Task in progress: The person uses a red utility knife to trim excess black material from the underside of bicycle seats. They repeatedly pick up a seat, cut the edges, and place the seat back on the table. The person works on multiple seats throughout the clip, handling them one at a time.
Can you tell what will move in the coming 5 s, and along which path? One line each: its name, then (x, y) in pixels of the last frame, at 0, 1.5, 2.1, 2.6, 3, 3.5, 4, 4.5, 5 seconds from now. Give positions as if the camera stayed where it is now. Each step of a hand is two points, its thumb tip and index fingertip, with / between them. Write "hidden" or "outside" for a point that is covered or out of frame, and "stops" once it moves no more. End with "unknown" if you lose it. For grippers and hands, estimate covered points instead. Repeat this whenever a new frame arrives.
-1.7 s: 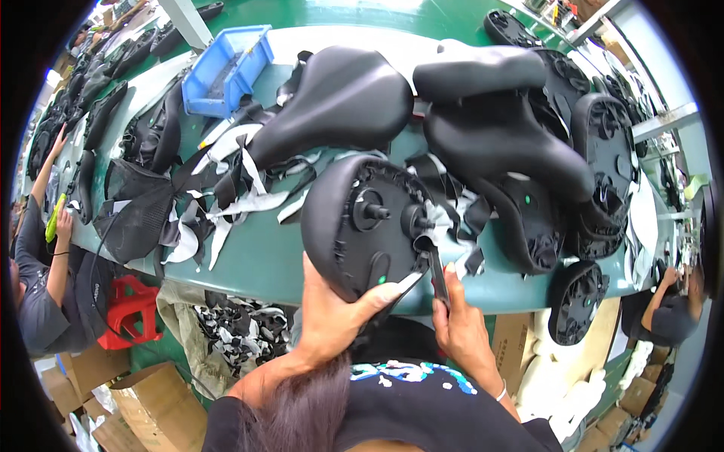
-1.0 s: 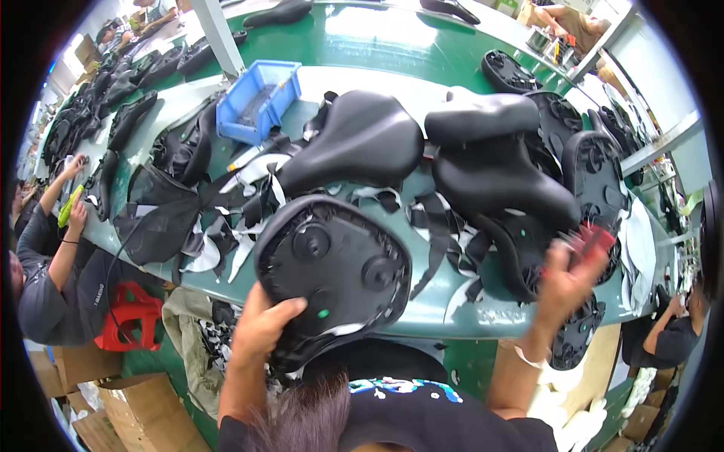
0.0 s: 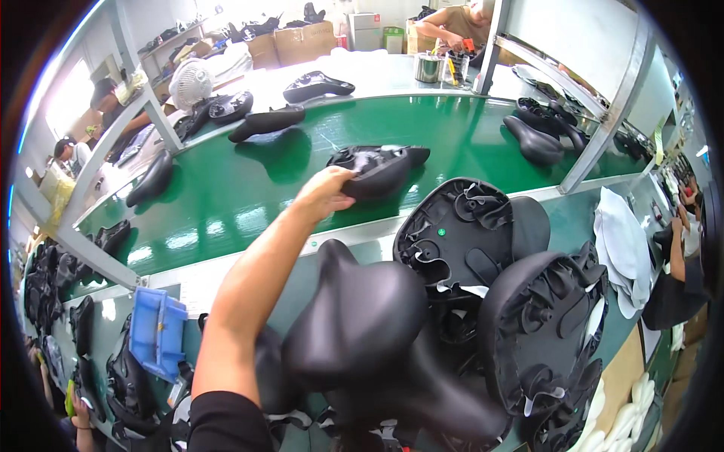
red utility knife: hidden outside (371, 427) outside outside (332, 431) outside outside (453, 423)
black bicycle seat: (378, 169) outside outside outside outside outside outside outside (196, 367)
black and white trim strip: hidden (280, 438) outside outside (282, 450) outside outside outside hidden
left hand: (352, 170)/(351, 175) (247, 443)/(253, 423) outside outside (276, 451)/(265, 445) outside outside outside (175, 395)/(194, 391)
right hand: outside/(399, 437) outside (360, 447)/(363, 416) outside outside/(344, 449) (369, 433)/(332, 431) outside outside (392, 438)/(413, 384)

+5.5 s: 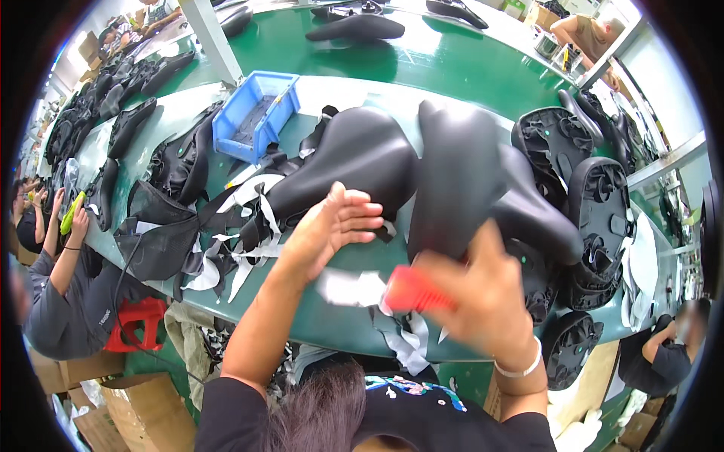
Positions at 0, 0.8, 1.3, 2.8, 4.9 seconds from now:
red utility knife: (409, 292) (448, 296) (463, 272) (468, 311) (454, 317)
black bicycle seat: (455, 181) (369, 277) (356, 306) (358, 314) (379, 281)
black and white trim strip: hidden hidden (414, 267) (417, 293) (404, 218)
left hand: (345, 188)/(373, 202) (379, 228)/(367, 212) (328, 272)/(318, 250) (421, 297)/(411, 294) (393, 189)/(383, 216)
right hand: (431, 287)/(431, 269) (462, 327)/(450, 295) (434, 305)/(472, 259) (463, 329)/(475, 296) (467, 345)/(465, 309)

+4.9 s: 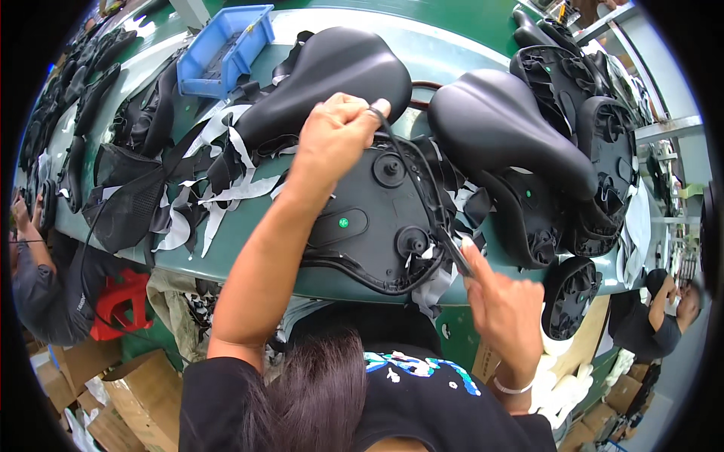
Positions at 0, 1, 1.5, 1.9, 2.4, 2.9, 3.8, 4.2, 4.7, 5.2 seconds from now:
red utility knife: (458, 257) (466, 278) (573, 194) outside (522, 0) (440, 248) (425, 265) (434, 160) (458, 220) (438, 230)
black bicycle seat: (368, 220) (395, 254) (367, 100) outside stops
black bicycle seat: (528, 28) (528, 28) (528, 28) (528, 28) outside (375, 168) (338, 223) (340, 239) (338, 244) (335, 235)
black and white trim strip: (396, 141) (426, 178) hidden hidden hidden hidden hidden hidden hidden hidden
black and white trim strip: hidden hidden hidden hidden hidden hidden hidden (408, 191) (395, 220) (352, 166)
left hand: (383, 108)/(372, 140) (413, 65)/(408, 118) (286, 78)/(290, 95) (438, 213)/(439, 208) (435, 177)/(429, 175) (308, 94)/(359, 109) (297, 184)/(302, 165) (299, 225)/(276, 197) (402, 208)/(371, 222) (427, 192)/(437, 212)
right hand: (473, 289)/(470, 246) (468, 304)/(478, 260) (535, 197)/(558, 173) outside outside (447, 249)/(439, 238) (430, 294)/(434, 250) (418, 191)/(436, 143) (460, 243)/(461, 200) (440, 259)/(437, 214)

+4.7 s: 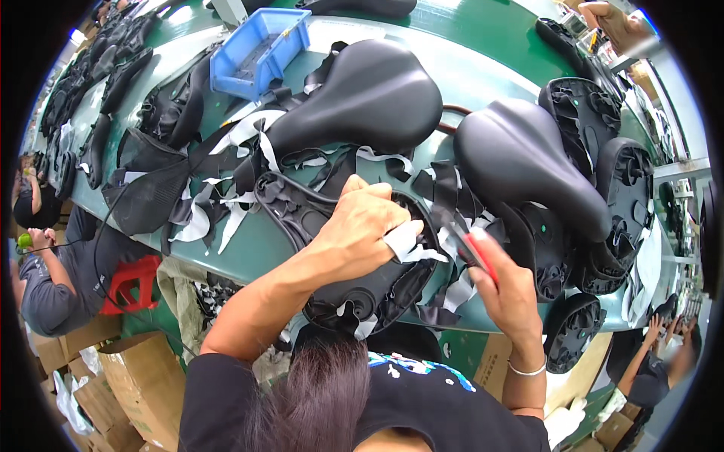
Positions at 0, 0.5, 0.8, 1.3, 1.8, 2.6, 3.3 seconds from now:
red utility knife: (471, 249) (451, 255) (453, 251) (443, 281) (460, 216) (485, 309) (667, 175)
black bicycle seat: (353, 258) (351, 250) (356, 251) (353, 244) (403, 271) (431, 268) (393, 49)
black and white trim strip: (409, 243) (374, 189) (403, 205) (358, 152) (297, 227) (470, 196) (416, 216)
left hand: (418, 231)/(387, 242) (443, 221)/(450, 241) (386, 201)/(395, 179) (363, 136)/(351, 152) (195, 194)/(204, 216) (414, 26)/(420, 92) (318, 31)/(356, 58)
right hand: (469, 270)/(475, 229) (449, 283)/(451, 239) (459, 273)/(459, 237) (452, 307)/(452, 267) (499, 228)/(466, 209) (484, 330)/(499, 292) (644, 153)/(661, 132)

